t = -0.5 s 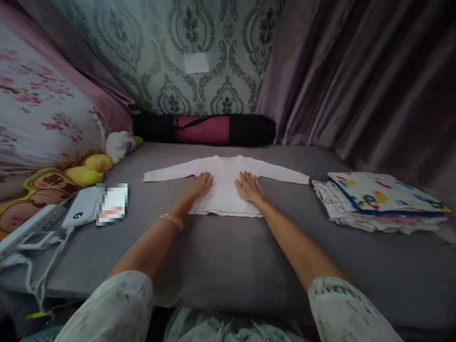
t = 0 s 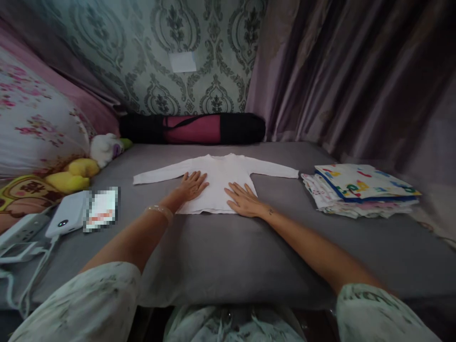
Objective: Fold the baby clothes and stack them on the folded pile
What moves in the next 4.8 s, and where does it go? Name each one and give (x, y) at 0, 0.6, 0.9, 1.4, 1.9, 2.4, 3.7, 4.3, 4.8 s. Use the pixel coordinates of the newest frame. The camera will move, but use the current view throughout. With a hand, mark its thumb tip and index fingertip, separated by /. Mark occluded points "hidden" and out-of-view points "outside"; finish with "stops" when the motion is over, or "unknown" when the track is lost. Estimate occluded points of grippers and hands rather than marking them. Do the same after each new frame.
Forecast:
left hand: (206, 184)/(205, 175) (190, 203)/(195, 189) (220, 191)/(221, 190) (252, 186)/(248, 178) (255, 189)/(251, 179) (270, 212)/(256, 197) (214, 183)/(210, 174) (215, 183)/(214, 175) (215, 183)/(214, 175)
right hand: (228, 203)/(225, 190) (247, 249)/(232, 226) (254, 186)/(248, 187) (255, 172)/(251, 172) (255, 171)/(252, 173) (233, 177)/(238, 169) (252, 163)/(254, 158) (264, 163)/(263, 162) unknown

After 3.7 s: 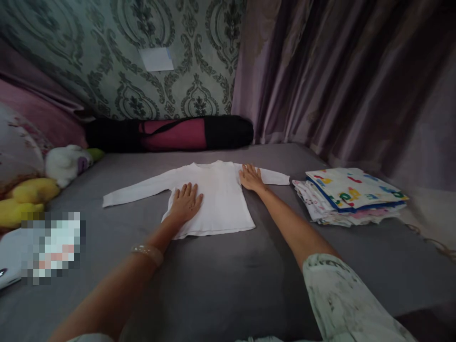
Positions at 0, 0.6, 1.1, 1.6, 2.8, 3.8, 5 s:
white long-sleeved baby shirt: (210, 196) (210, 196) (209, 196) (207, 197) (214, 189) (217, 188) (210, 197)
left hand: (200, 197)/(195, 186) (201, 197)/(200, 187) (201, 197)/(200, 187) (202, 197)/(199, 187) (238, 175)/(234, 166) (240, 177)/(235, 166) (197, 169)/(194, 163)
right hand: (240, 172)/(243, 165) (254, 170)/(253, 168) unknown

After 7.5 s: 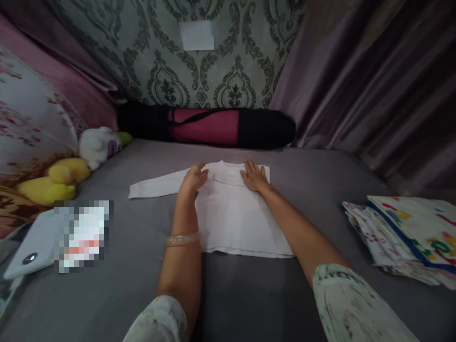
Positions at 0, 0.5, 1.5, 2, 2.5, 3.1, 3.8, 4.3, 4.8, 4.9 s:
right hand: (242, 170)/(246, 163) (222, 171)/(225, 161) (209, 171)/(214, 163) (236, 169)/(238, 163) (250, 166)/(254, 159) (254, 173)/(262, 165) (219, 176)/(222, 166) (211, 176)/(205, 169) (196, 181)/(201, 167) (194, 182)/(200, 168)

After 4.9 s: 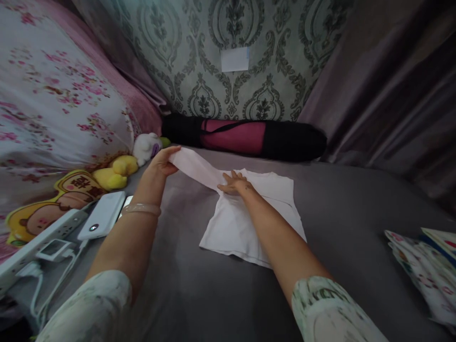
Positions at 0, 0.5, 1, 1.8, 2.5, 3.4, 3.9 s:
left hand: (182, 150)/(189, 150) (238, 153)/(238, 156) (239, 167)/(242, 170) (227, 184)/(230, 174) (249, 181)/(246, 175) (247, 183)/(241, 176) (242, 179)/(235, 175)
right hand: (217, 187)/(224, 174) (253, 173)/(248, 172) (277, 173)/(260, 174) (280, 186)/(281, 184) (254, 186)/(252, 177) unknown

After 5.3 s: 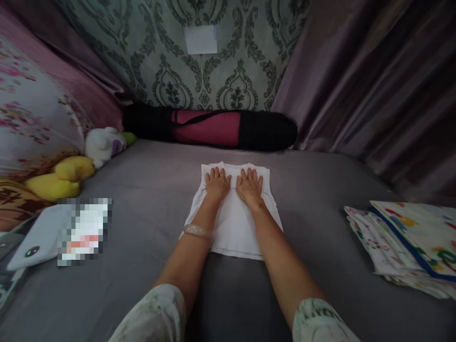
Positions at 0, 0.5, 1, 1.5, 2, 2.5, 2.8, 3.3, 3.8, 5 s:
white long-sleeved baby shirt: (234, 207) (234, 207) (234, 207) (234, 207) (234, 207) (234, 211) (235, 205) (234, 199) (235, 186) (235, 181)
left hand: (229, 176)/(222, 170) (216, 172)/(214, 168) (200, 195)/(195, 196) (196, 191)/(194, 189) (204, 225)/(203, 216) (203, 251)/(201, 250) (206, 237)/(202, 236) (188, 217)/(188, 216) (200, 172)/(202, 175) (206, 166)/(202, 167)

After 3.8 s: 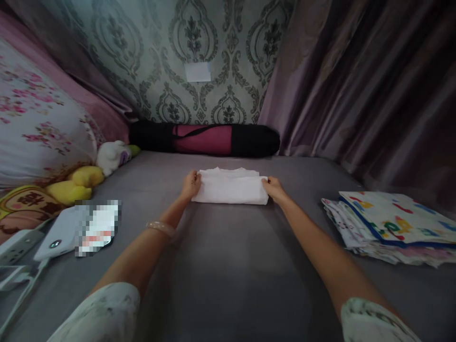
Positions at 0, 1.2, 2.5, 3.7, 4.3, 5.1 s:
left hand: (199, 175)/(200, 179) (204, 171)/(200, 172) (222, 177)/(217, 172) (213, 172)/(208, 167) (213, 175)/(207, 171) (217, 176)/(212, 172)
right hand: (263, 179)/(260, 182) (259, 174)/(261, 177) (234, 177)/(237, 171) (245, 174)/(249, 168) (244, 177)/(249, 172) (239, 178)/(242, 172)

